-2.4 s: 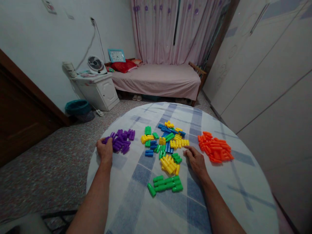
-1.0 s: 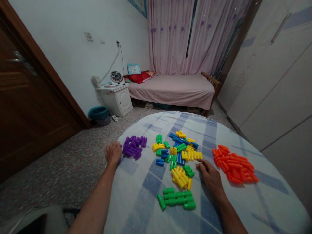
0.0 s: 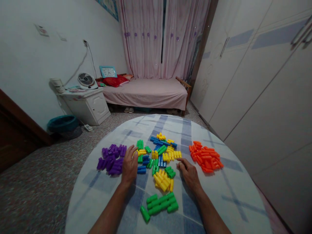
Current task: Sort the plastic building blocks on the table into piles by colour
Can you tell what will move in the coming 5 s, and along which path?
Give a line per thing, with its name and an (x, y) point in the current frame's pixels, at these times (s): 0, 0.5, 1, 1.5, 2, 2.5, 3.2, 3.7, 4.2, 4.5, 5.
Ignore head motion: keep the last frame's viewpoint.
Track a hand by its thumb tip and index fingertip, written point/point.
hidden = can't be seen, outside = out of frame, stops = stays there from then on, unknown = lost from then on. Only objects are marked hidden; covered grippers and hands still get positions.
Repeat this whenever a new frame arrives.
long yellow block piece: (161, 180) (161, 180) (160, 177) (175, 158) (187, 174) (186, 164) (174, 136) stops
yellow multi-stud block: hidden hidden hidden hidden hidden hidden hidden hidden (168, 146) (169, 146) (171, 140)
small yellow block piece: (141, 153) (145, 154) (146, 154) stops
left hand: (136, 153)/(138, 148) (141, 151)/(144, 148) (141, 151)/(145, 150) (142, 151)/(146, 150) stops
right hand: (180, 163)/(176, 161) (179, 161)/(176, 159) (162, 185)/(160, 174) (176, 163)/(175, 156) (194, 181)/(188, 171) (189, 171)/(187, 161) (175, 137)/(177, 135) (170, 142)/(171, 139) (168, 145)/(170, 146) (170, 145)/(170, 144) (172, 139)/(173, 137)

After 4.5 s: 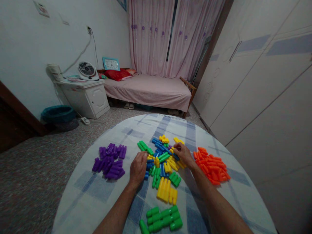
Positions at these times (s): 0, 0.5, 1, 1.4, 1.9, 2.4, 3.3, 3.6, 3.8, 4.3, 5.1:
yellow multi-stud block: (173, 151) (175, 144) (152, 150) (149, 149) (167, 156) stops
small blue block: (176, 157) (179, 151) (156, 158) (151, 157) (144, 156) (146, 153) stops
stepped yellow block piece: (164, 139) (164, 139) (164, 139) (164, 139) (164, 139) (162, 137) (179, 137) stops
short yellow block: (182, 164) (182, 164) (182, 164) (182, 164) (182, 164) (182, 164) (182, 164) (182, 162) (181, 164) (188, 141) (185, 141)
small yellow block piece: (150, 157) (150, 158) (146, 158) (144, 159) stops
left hand: (146, 154)/(149, 154) (146, 154)/(150, 154) (151, 158)/(151, 155) (153, 159)/(151, 155) (148, 154)/(146, 150) stops
right hand: (174, 149)/(174, 148) (178, 144)/(178, 141) (154, 150)/(155, 147) (152, 149)/(152, 144) (171, 154)/(168, 153) (165, 142)/(161, 141) (183, 142)/(182, 138) (180, 163)/(181, 157) (180, 167)/(180, 159) (186, 144)/(189, 139) (171, 156)/(172, 150)

